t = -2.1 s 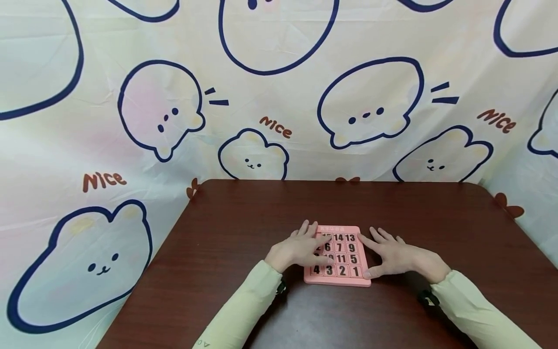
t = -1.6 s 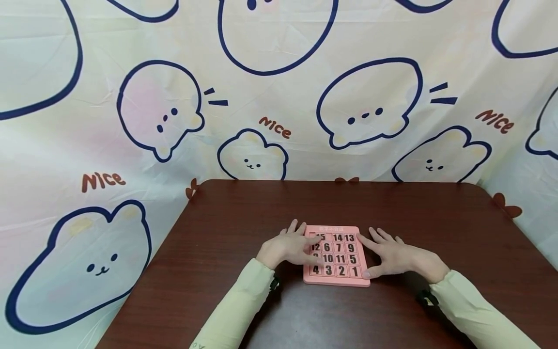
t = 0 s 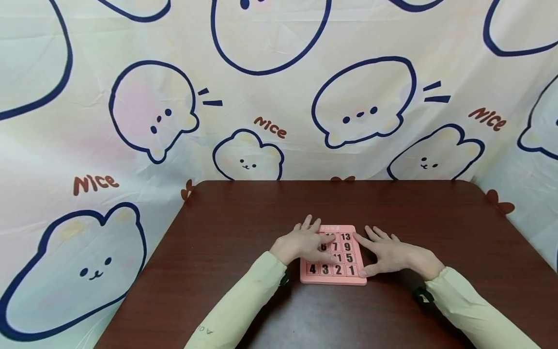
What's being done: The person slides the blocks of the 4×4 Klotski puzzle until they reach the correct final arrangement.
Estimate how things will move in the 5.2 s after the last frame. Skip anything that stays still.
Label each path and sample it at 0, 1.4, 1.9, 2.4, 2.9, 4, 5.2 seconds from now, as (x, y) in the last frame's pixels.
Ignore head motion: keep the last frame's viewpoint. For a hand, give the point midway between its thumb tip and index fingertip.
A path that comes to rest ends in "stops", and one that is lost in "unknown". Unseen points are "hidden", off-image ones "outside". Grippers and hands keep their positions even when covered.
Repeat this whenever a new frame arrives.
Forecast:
left hand: (332, 248) (346, 247) unknown

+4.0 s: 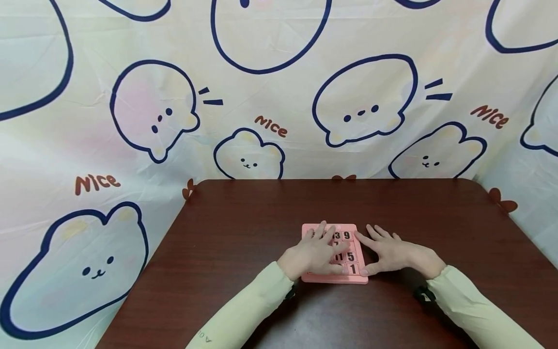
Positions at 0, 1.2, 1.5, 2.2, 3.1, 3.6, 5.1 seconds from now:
pink number 5 tile: (350, 257) (348, 246) stops
pink number 1 tile: (353, 269) (353, 269) (353, 269) (352, 269) (350, 257) stops
left hand: (344, 257) (341, 258) (344, 266) (348, 285) (341, 262) (334, 277) (335, 277)

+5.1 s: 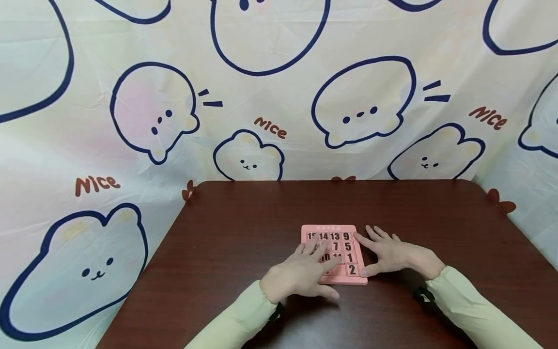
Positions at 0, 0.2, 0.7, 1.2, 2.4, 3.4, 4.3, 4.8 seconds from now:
pink number 3 tile: hidden (326, 269) (326, 269) (333, 269) (338, 269) stops
pink number 4 tile: hidden hidden hidden hidden (313, 269) (325, 269) stops
left hand: (334, 278) (320, 278) (316, 282) (324, 286) (306, 283) (322, 286) (311, 271) (313, 280)

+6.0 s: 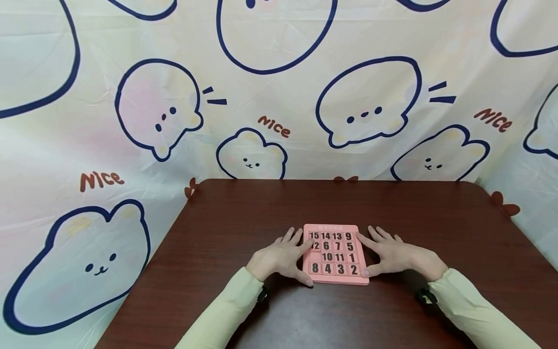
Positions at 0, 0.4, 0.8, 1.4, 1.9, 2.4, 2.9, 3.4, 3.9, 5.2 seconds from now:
pink number 14 tile: (326, 236) (326, 236) (326, 236) (326, 236) (326, 236) (326, 236) (326, 236) (326, 236) hidden (313, 236)

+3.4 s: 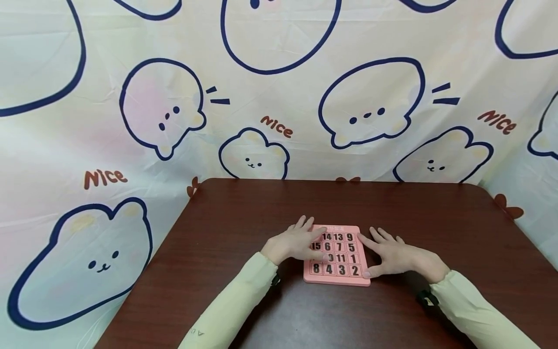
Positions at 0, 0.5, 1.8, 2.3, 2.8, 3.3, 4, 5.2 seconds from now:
pink number 14 tile: (327, 237) hidden (315, 236) hidden hidden hidden hidden hidden
pink number 13 tile: (338, 237) (338, 237) (338, 237) (338, 237) (336, 236) (332, 236) (327, 236) hidden
left hand: (323, 243) (328, 246) (312, 242) (329, 240) (337, 246) (331, 245) (326, 244) unknown

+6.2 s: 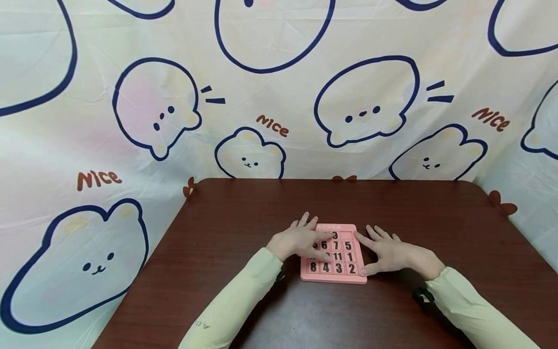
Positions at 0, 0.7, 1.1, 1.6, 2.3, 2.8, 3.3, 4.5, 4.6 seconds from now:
pink number 5 tile: (348, 246) (348, 245) (348, 244) (347, 236) stops
pink number 1 tile: (350, 257) (350, 257) (350, 257) (350, 257) (350, 257) (350, 257) (350, 257) (349, 245) (349, 245)

